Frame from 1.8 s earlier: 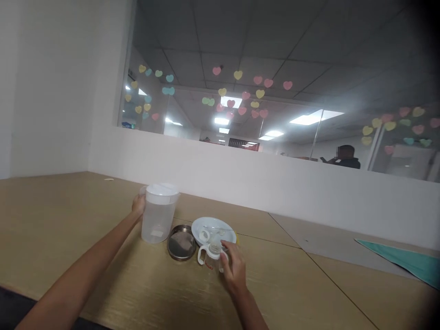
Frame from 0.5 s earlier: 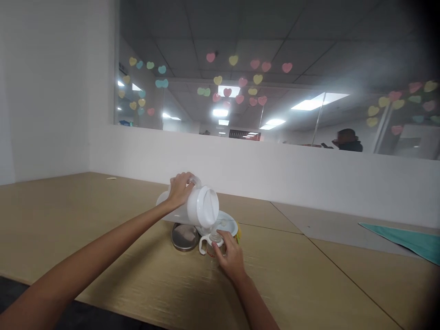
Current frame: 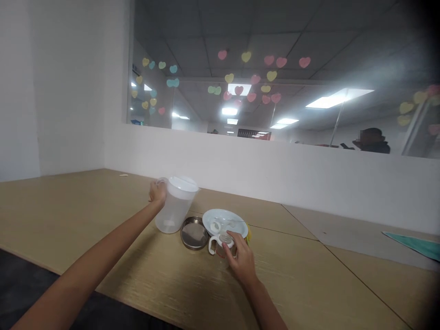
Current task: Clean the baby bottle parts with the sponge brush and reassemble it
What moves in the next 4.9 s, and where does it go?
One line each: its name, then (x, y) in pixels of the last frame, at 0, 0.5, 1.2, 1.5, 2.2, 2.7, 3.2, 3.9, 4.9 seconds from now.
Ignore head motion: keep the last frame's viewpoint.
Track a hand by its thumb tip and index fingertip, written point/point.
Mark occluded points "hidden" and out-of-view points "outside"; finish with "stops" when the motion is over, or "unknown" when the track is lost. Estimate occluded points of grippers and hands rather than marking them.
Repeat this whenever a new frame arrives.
yellow sponge brush with green handle: (249, 237) (249, 237) (249, 237) (250, 239) (255, 235) (259, 222) (265, 225) (232, 221) (238, 219)
clear silicone nipple: hidden hidden hidden hidden (227, 214) (219, 208) (217, 218) (214, 222) (197, 226)
right hand: (225, 242)/(225, 232) (234, 239)/(232, 229) (256, 239)/(250, 248) (249, 250)/(246, 248) (254, 250)/(253, 241) (259, 242)/(260, 237) (263, 242)/(264, 237) (249, 239)/(243, 229) (255, 241)/(250, 231)

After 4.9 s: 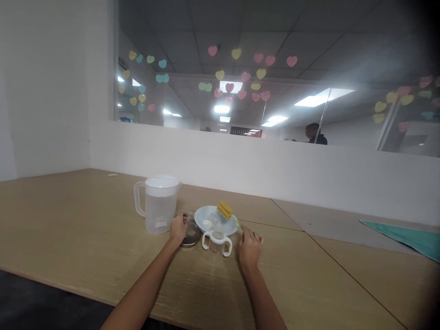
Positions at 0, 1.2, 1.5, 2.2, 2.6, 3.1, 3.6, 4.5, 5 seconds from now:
yellow sponge brush with green handle: (228, 214) (228, 216) (223, 205) (213, 217) (216, 215) (224, 217) (226, 218) (233, 212) (222, 218)
clear bottle cap: hidden (205, 218) (197, 213) (205, 214) (194, 207) (190, 223) (189, 221) hidden hidden
thin bottle straw with white weight: hidden hidden hidden hidden hidden hidden hidden (214, 219) (196, 213)
left hand: (187, 220)/(188, 214) (200, 211)/(204, 206) (200, 214)/(199, 202) (210, 222)/(209, 203) (196, 207)/(194, 201) (189, 224)/(193, 213) (185, 223)/(192, 213) (215, 224)/(215, 222) (196, 211)/(198, 212)
right hand: (245, 234)/(240, 225) (243, 235)/(237, 227) (241, 229)/(236, 220) (236, 231)/(228, 223) (241, 231)/(234, 223) (246, 234)/(239, 226) (247, 235)/(241, 226) (251, 234)/(246, 227) (244, 236)/(238, 228)

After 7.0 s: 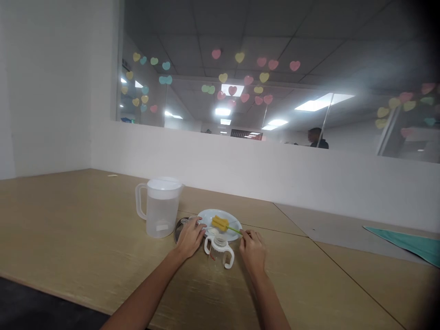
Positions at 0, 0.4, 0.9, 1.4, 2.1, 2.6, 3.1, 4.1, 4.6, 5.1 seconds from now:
baby bottle with white handles: (219, 251) (219, 251) (219, 251) (219, 251) (219, 251) (219, 251) (219, 251) (227, 258) (228, 257) (220, 249)
yellow sponge brush with green handle: (224, 225) (227, 229) (221, 232) (222, 230) (220, 221) (221, 220) (222, 221) (237, 213) (253, 213) (255, 216)
white bottle collar ring: (204, 228) (205, 229) (209, 228) (210, 228) (203, 218) (190, 224) (190, 227) (191, 236) stops
left hand: (203, 229)/(207, 226) (203, 230)/(207, 228) (204, 230)/(208, 223) (206, 230)/(212, 221) (202, 222)/(202, 214) (185, 216)/(189, 219) unknown
right hand: (246, 237)/(239, 231) (250, 238)/(243, 232) (242, 239)/(233, 235) (243, 238)/(236, 237) (244, 235)/(239, 234) (247, 236)/(241, 233) (247, 236)/(241, 234) (257, 236)/(257, 228) (265, 238)/(258, 240) (265, 234)/(255, 239)

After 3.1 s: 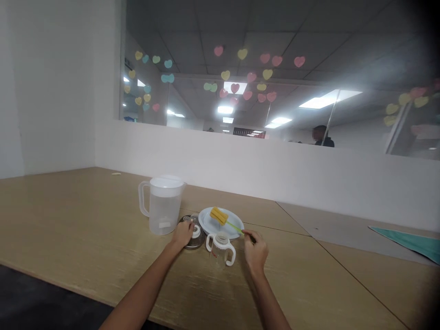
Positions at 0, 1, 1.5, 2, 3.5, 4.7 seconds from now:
baby bottle with white handles: (221, 248) (228, 255) (229, 254) (222, 247) (204, 222) (229, 253)
yellow sponge brush with green handle: (223, 219) (238, 211) (255, 211) (257, 214) (247, 222) hidden
white bottle collar ring: (192, 225) (192, 234) stops
right hand: (248, 235)/(242, 232) (258, 234)/(259, 227) (267, 236)/(259, 238) (266, 232)/(256, 237) (268, 242)/(269, 243) (242, 224)/(239, 226)

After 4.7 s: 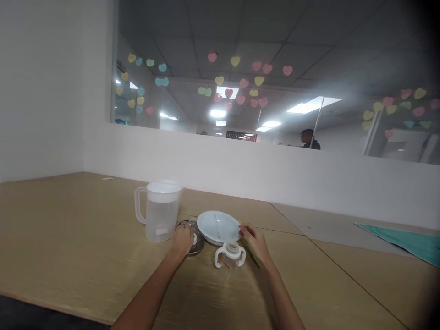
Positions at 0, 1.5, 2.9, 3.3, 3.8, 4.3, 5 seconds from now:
thin bottle straw with white weight: hidden (218, 223) (224, 227) (223, 228) (225, 229) stops
thin wire straw brush: (217, 224) (227, 224) (229, 228) (229, 229) stops
left hand: (190, 226)/(190, 227) (217, 221)/(221, 221) (220, 227)/(224, 228) (220, 227)/(223, 229) stops
right hand: (241, 226)/(237, 228) (233, 224)/(230, 223) (233, 227)/(232, 226) (232, 229)/(231, 227) (232, 229)/(230, 229) (244, 221)/(234, 233) (239, 221)/(232, 231)

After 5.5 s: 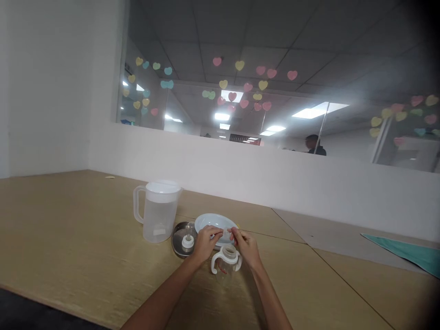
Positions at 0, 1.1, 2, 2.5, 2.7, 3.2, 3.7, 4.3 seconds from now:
white bottle collar ring: (188, 241) (188, 241) (188, 241) (188, 241) (188, 241) (188, 241) (192, 232) (196, 222)
clear silicone nipple: hidden (213, 227) (214, 219) (218, 220) (216, 218) (226, 237) hidden hidden
thin wire straw brush: (230, 231) hidden (234, 235) (236, 235) (236, 235) (235, 236) (226, 233) (218, 235)
left hand: (223, 232)/(226, 233) (216, 229)/(219, 228) (213, 222)/(216, 223) (224, 223)/(223, 224) (224, 223)/(224, 224) (224, 239)/(229, 241) (189, 230)/(193, 232) (192, 219)/(194, 216)
right hand: (234, 226)/(232, 239) (301, 241)/(287, 243) (251, 229)/(243, 235) (247, 230)/(239, 236) (246, 229)/(239, 235) (244, 230)/(237, 236) (244, 231)/(238, 235) (227, 239)/(225, 231)

